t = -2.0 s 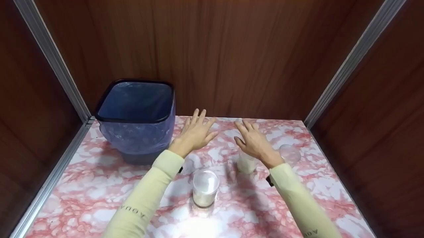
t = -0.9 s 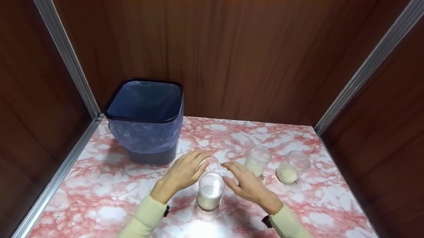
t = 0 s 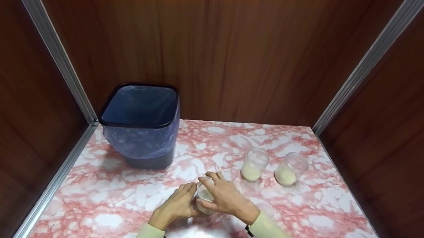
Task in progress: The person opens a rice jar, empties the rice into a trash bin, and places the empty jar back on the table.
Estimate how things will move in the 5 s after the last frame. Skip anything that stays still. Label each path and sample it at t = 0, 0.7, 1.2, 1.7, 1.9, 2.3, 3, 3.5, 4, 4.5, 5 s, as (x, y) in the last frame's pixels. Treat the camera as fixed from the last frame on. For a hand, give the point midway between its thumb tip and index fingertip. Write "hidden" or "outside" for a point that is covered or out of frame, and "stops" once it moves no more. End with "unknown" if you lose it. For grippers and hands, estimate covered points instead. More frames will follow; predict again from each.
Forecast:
clear plastic rice jar: (206, 197) (220, 177) (223, 179) (225, 175) (223, 176) (223, 185) (223, 179) (222, 174) (203, 160) (174, 135) (150, 118)
clear round jar lid: (207, 190) (223, 169) (229, 170) (234, 169) (231, 169) (230, 179) (233, 172) (238, 165) (259, 173) (286, 189) (310, 196)
left hand: (206, 196) (226, 175) (232, 178) (228, 175) (228, 175) (227, 183) (229, 179) (225, 173) (206, 159) (177, 136) (153, 119)
right hand: (201, 185) (216, 163) (218, 165) (227, 158) (224, 161) (225, 187) (223, 168) (235, 160) (256, 168) (281, 186) (304, 189)

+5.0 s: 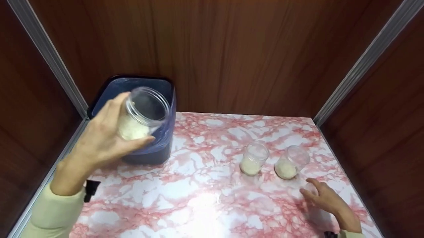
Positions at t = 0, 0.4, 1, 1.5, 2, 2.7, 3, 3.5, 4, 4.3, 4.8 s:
clear plastic rice jar: (142, 115) (124, 102) (107, 93) (102, 91) (102, 92) (107, 97) (108, 97) (110, 96) stops
clear round jar lid: (311, 190) (319, 190) (317, 191) (319, 192) stops
left hand: (146, 115) (128, 104) (110, 95) (105, 91) (104, 90) (111, 97) (112, 98) (112, 96) (114, 97) stops
right hand: (306, 183) (316, 181) stops

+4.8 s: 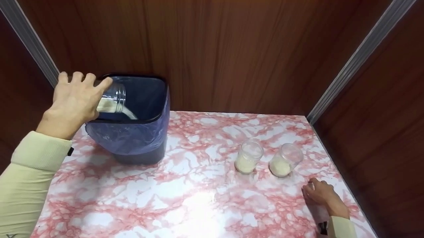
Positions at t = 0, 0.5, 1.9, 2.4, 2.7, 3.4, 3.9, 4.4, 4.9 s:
clear plastic rice jar: (104, 97) (106, 96) (110, 95) (117, 96) (117, 91) (113, 94) (118, 93) (112, 85) (121, 99)
left hand: (107, 93) (108, 92) (131, 97) (131, 99) (138, 95) (130, 86) (121, 91) (113, 87) (124, 100)

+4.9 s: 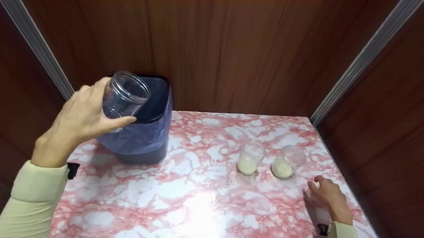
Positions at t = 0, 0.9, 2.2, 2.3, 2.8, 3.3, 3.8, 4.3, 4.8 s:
clear plastic rice jar: (123, 99) (131, 137) (135, 181) (136, 181) (130, 183) stops
clear plastic rice jar: (250, 159) (250, 159) (250, 159) (250, 159) (250, 159) (248, 159) (248, 159) (247, 161) (235, 160)
clear round jar lid: (254, 151) (254, 151) (254, 151) (254, 151) (254, 151) (253, 150) (252, 150) (252, 151) (245, 149)
left hand: (126, 99) (135, 138) (137, 179) (136, 180) (131, 181) (129, 176) (134, 170) (153, 164) (195, 165)
right hand: (315, 180) (313, 162) (270, 149) (267, 148) (258, 146) (247, 145) (246, 146) (244, 147) (240, 143)

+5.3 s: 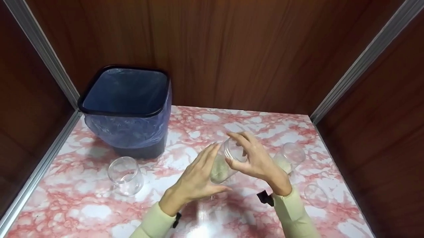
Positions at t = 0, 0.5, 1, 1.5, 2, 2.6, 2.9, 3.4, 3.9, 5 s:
clear plastic rice jar: (227, 162) (225, 161) (225, 162) (222, 168) (222, 162) (218, 169) (218, 162) (219, 164) (218, 163) (201, 145)
clear round jar lid: (236, 150) (233, 151) (234, 152) (233, 162) (232, 153) (229, 164) (227, 153) (229, 156) (229, 154) (269, 161)
left hand: (228, 164) (229, 159) (229, 160) (227, 167) (227, 160) (221, 168) (220, 162) (224, 164) (222, 162) (204, 145)
right hand: (230, 144) (226, 145) (227, 142) (226, 159) (225, 142) (222, 162) (223, 144) (222, 151) (223, 151) (265, 153)

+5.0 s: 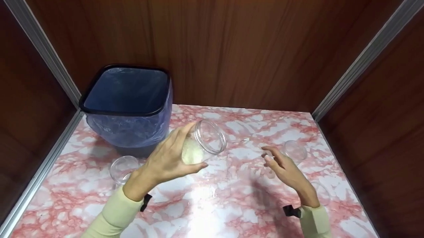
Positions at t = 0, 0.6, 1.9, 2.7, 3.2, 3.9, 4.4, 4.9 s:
clear plastic rice jar: (201, 143) (188, 128) (142, 86) (121, 75) (114, 80) (109, 85) (108, 84) (104, 86)
clear round jar lid: (270, 159) (283, 169) (290, 182) (289, 185) stops
left hand: (205, 143) (191, 128) (146, 87) (127, 73) (119, 79) (114, 83) (111, 83) (109, 84)
right hand: (266, 151) (278, 165) (285, 178) (284, 181) stops

